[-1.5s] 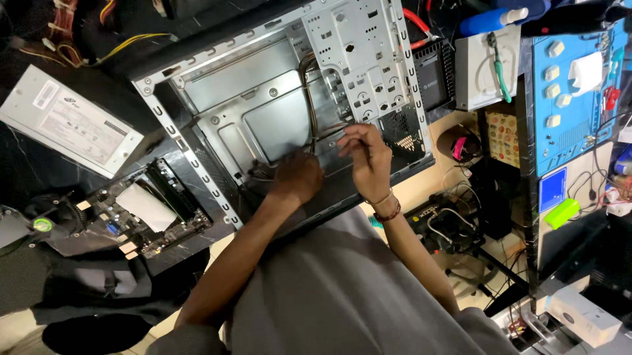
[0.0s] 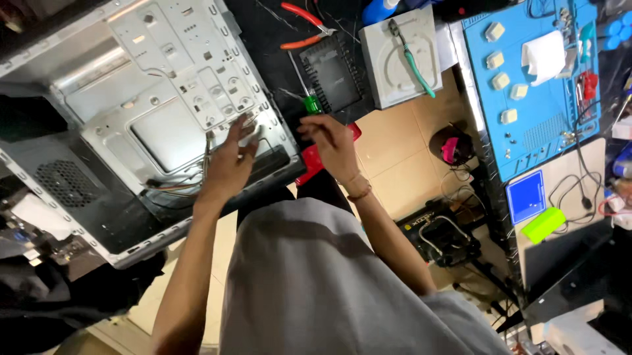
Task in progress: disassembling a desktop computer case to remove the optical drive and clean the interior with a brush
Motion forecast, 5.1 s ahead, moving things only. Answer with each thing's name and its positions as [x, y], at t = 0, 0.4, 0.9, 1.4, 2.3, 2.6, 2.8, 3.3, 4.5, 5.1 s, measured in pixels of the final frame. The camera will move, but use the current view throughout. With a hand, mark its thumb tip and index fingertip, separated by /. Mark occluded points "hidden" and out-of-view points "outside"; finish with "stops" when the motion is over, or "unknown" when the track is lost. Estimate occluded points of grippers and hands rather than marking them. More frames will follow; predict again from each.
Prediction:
left hand: [253, 142]/[245, 116] [261, 135]/[266, 131] [254, 144]/[261, 147] [267, 128]/[271, 125] [270, 139]/[273, 118] [257, 140]/[260, 119] [263, 144]/[268, 122] [278, 135]/[271, 120] [289, 142]/[273, 119] [250, 148]/[270, 120]
right hand: [314, 129]/[300, 121] [283, 122]/[279, 111] [282, 126]/[278, 116] [282, 123]/[275, 114] [299, 110]/[280, 109] [282, 120]/[269, 116] [282, 134]/[274, 123] [276, 161]/[285, 127] [278, 166]/[289, 125] [281, 161]/[284, 124]

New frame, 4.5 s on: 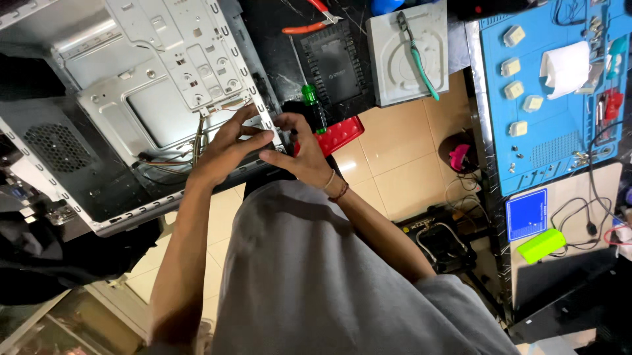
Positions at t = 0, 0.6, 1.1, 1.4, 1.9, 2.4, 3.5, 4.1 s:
bundle of multicolored front-panel wires: [196, 153] [196, 153] [196, 153] [196, 153] [196, 153] [196, 153] [196, 153] [190, 135]
left hand: [273, 134]/[263, 109] [238, 135]/[261, 109] [240, 127]/[261, 105] [236, 127]/[256, 103] [244, 131]/[259, 104] [244, 139]/[255, 105] [247, 141]/[235, 108] [204, 135]/[198, 118]
right hand: [260, 156]/[278, 117] [265, 152]/[273, 115] [254, 148]/[264, 112] [258, 148]/[268, 113] [259, 148]/[269, 112] [269, 147]/[276, 112] [262, 147]/[268, 112] [213, 147]/[206, 144]

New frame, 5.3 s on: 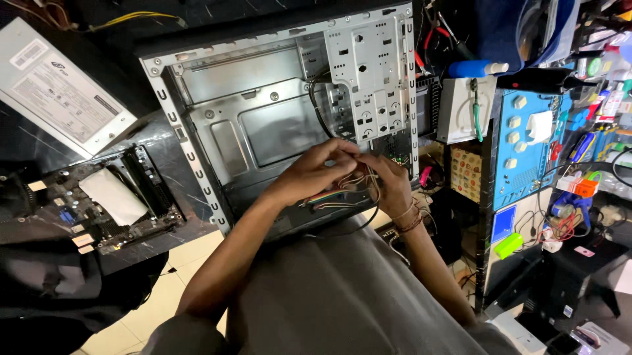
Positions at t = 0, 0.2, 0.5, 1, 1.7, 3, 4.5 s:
green and black toothbrush: [476, 109] [476, 109] [476, 109] [476, 109] [476, 109] [476, 109] [433, 140]
bundle of multicolored front-panel wires: [357, 177] [357, 174] [366, 162] [358, 159] [323, 149] [303, 170] [303, 170]
left hand: [351, 161]/[357, 151] [357, 155]/[358, 146] [340, 146]/[355, 145] [319, 127]/[340, 117] [328, 130]/[337, 110] [501, 165]/[496, 165] [477, 166]/[479, 152]
right hand: [361, 174]/[356, 159] [363, 169]/[360, 160] [363, 165]/[364, 164] [358, 169]/[364, 160] [359, 168]/[356, 164] [493, 176]/[504, 160] [444, 176]/[455, 161]

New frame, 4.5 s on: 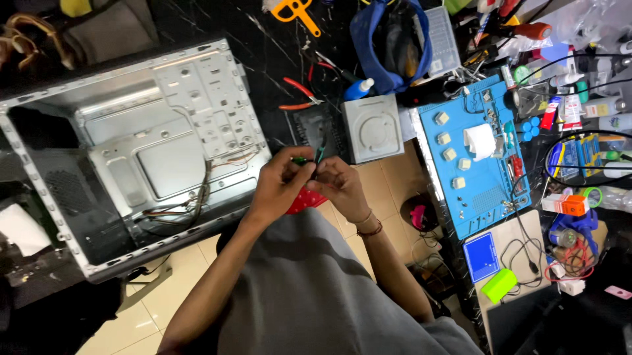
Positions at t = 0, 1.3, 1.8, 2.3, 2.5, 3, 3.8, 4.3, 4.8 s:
green and black toothbrush: [319, 158] [244, 102] [251, 136] [283, 162] [276, 172] [255, 183] [283, 147] [294, 208] [280, 211]
left hand: [311, 166]/[311, 153] [60, 149]/[63, 139] [58, 146]/[62, 135] [118, 119]/[117, 99] [161, 65]/[156, 37] [168, 60]/[162, 31] [160, 55]/[153, 22] [145, 59]/[145, 31] [64, 207]/[80, 190]
right hand: [308, 186]/[318, 170] [206, 122]/[213, 125] [228, 149]/[233, 153] [238, 184]/[242, 189] [240, 193]/[244, 197] [238, 195]/[244, 200] [261, 170]/[265, 170] [266, 230]/[273, 237] [259, 220]/[260, 215]

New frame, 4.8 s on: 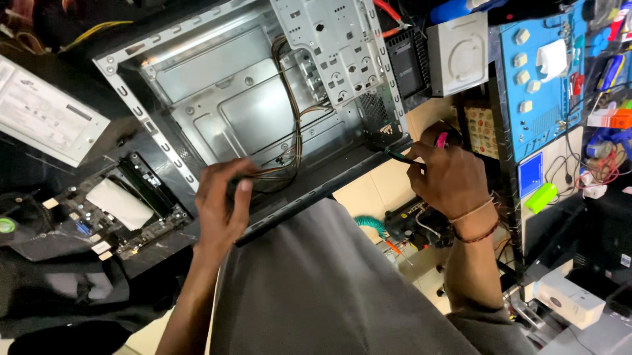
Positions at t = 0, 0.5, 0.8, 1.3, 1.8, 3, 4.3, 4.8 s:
green and black toothbrush: [399, 156] [370, 155] [354, 169] [356, 177] [352, 185] [376, 172] [249, 204] [193, 126]
left hand: [247, 179]/[252, 158] [216, 190]/[224, 162] [209, 190]/[221, 160] [207, 207]/[225, 165] [209, 207]/[222, 163] [209, 208]/[220, 167] [89, 269]/[109, 199] [65, 239]/[95, 178]
right hand: [416, 168]/[411, 163] [394, 145]/[383, 152] [377, 164]/[371, 165] [371, 165]/[366, 172] [373, 175]/[369, 178] [388, 169]/[384, 167] [266, 198]/[263, 198] [211, 123]/[208, 124]

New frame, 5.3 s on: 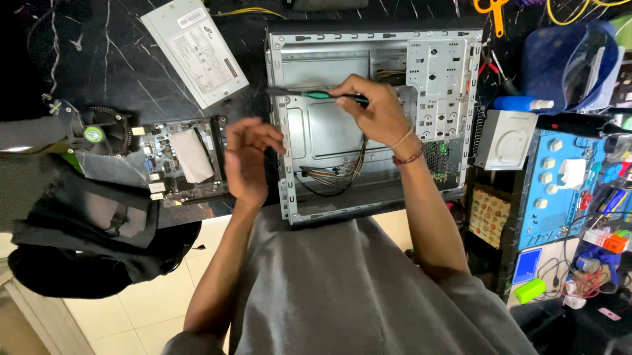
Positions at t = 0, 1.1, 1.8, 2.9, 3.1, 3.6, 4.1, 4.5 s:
green and black toothbrush: [317, 95] [361, 64] [449, 77] [491, 78] [474, 107] [448, 136] [445, 171] [465, 196]
left hand: [223, 155]/[256, 120] [289, 47]/[300, 36] [287, 43]/[304, 39] [295, 42]/[311, 45] [300, 45]/[314, 49] [337, 63]/[341, 64] [424, 129]/[424, 122] [433, 208]/[434, 193]
right hand: [337, 95]/[331, 90] [377, 82]/[372, 75] [457, 100]/[454, 91] [491, 98]/[490, 90] [474, 130]/[473, 123] [445, 156]/[447, 151] [449, 189]/[451, 184] [465, 213]/[462, 209]

